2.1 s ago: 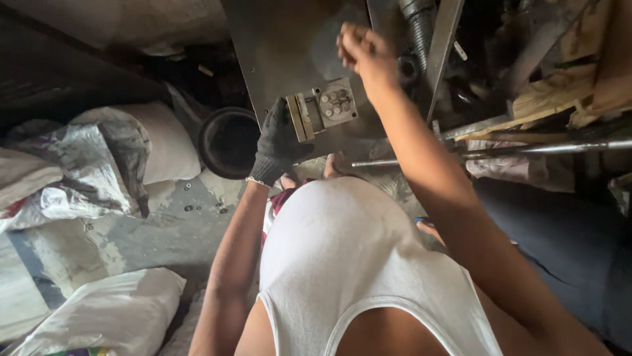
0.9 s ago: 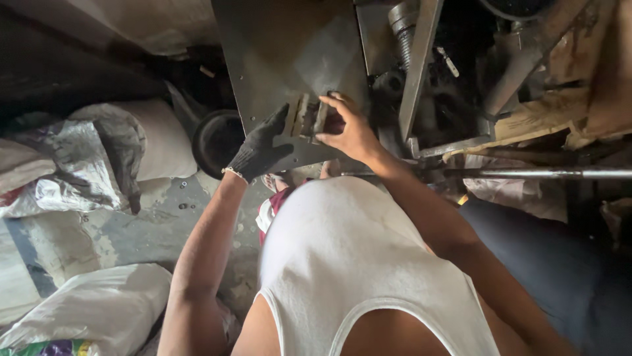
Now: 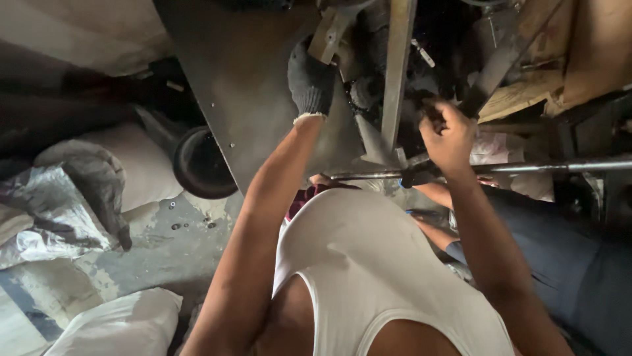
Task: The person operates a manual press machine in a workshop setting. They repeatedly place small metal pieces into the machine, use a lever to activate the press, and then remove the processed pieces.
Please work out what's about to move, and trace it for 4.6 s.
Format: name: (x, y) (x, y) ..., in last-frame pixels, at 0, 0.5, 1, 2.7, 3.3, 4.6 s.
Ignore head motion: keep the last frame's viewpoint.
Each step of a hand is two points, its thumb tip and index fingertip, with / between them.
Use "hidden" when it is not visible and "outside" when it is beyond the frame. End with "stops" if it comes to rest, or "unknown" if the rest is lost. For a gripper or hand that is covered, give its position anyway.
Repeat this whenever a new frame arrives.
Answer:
long steel screw handle bar: (479, 170) (479, 170) (479, 170) (475, 146) (449, 159) (439, 158)
left hand: (332, 59)/(309, 37) (339, 13)/outside (360, 9)/(347, 9) (333, 188)/(334, 169) (350, 198)/(338, 196) (419, 60)/(407, 56)
right hand: (421, 115)/(428, 104) (418, 114)/(423, 107) (421, 109)/(426, 111) (548, 126)/(560, 116) (576, 106)/(577, 102) (558, 104)/(550, 101)

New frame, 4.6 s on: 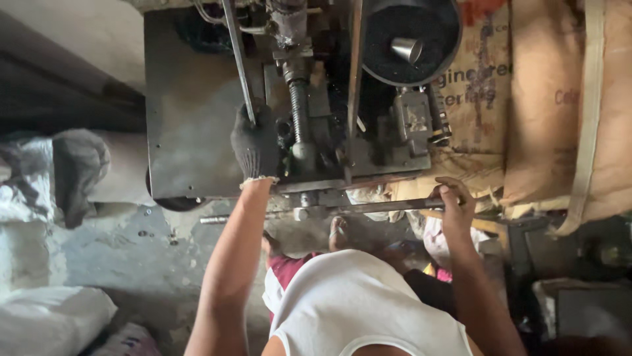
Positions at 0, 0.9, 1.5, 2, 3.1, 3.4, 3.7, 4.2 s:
long steel screw handle bar: (331, 211) (320, 218) stops
small valve control lever: (439, 117) (413, 117) (414, 114) (415, 114) (417, 111) (416, 113) (419, 108) (425, 109)
left hand: (262, 104)/(259, 101) (253, 112)/(251, 115) (255, 114)/(252, 112) (257, 116)/(258, 117) (256, 111)/(256, 113) (259, 111)/(261, 116) (256, 113)/(257, 115) (261, 115)/(265, 115)
right hand: (448, 186)/(444, 182) (403, 102)/(404, 99) (404, 102)/(406, 97) (404, 101)/(407, 96) (409, 100)/(410, 94) (407, 102)/(409, 96) (415, 95)/(411, 92) (424, 96)/(418, 91)

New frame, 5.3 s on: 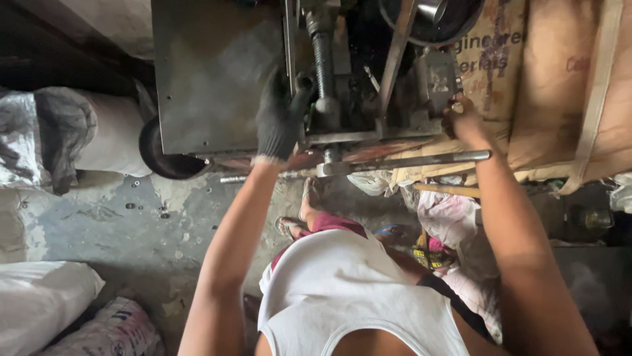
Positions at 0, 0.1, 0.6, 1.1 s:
long steel screw handle bar: (355, 167) (355, 167) (342, 180) (330, 179)
left hand: (300, 95)/(277, 73) (275, 129)/(265, 111) (242, 192)/(238, 184) (228, 207)/(223, 199)
right hand: (446, 111)/(449, 99) (445, 116)/(448, 100) (361, 16)/(359, 9) outside

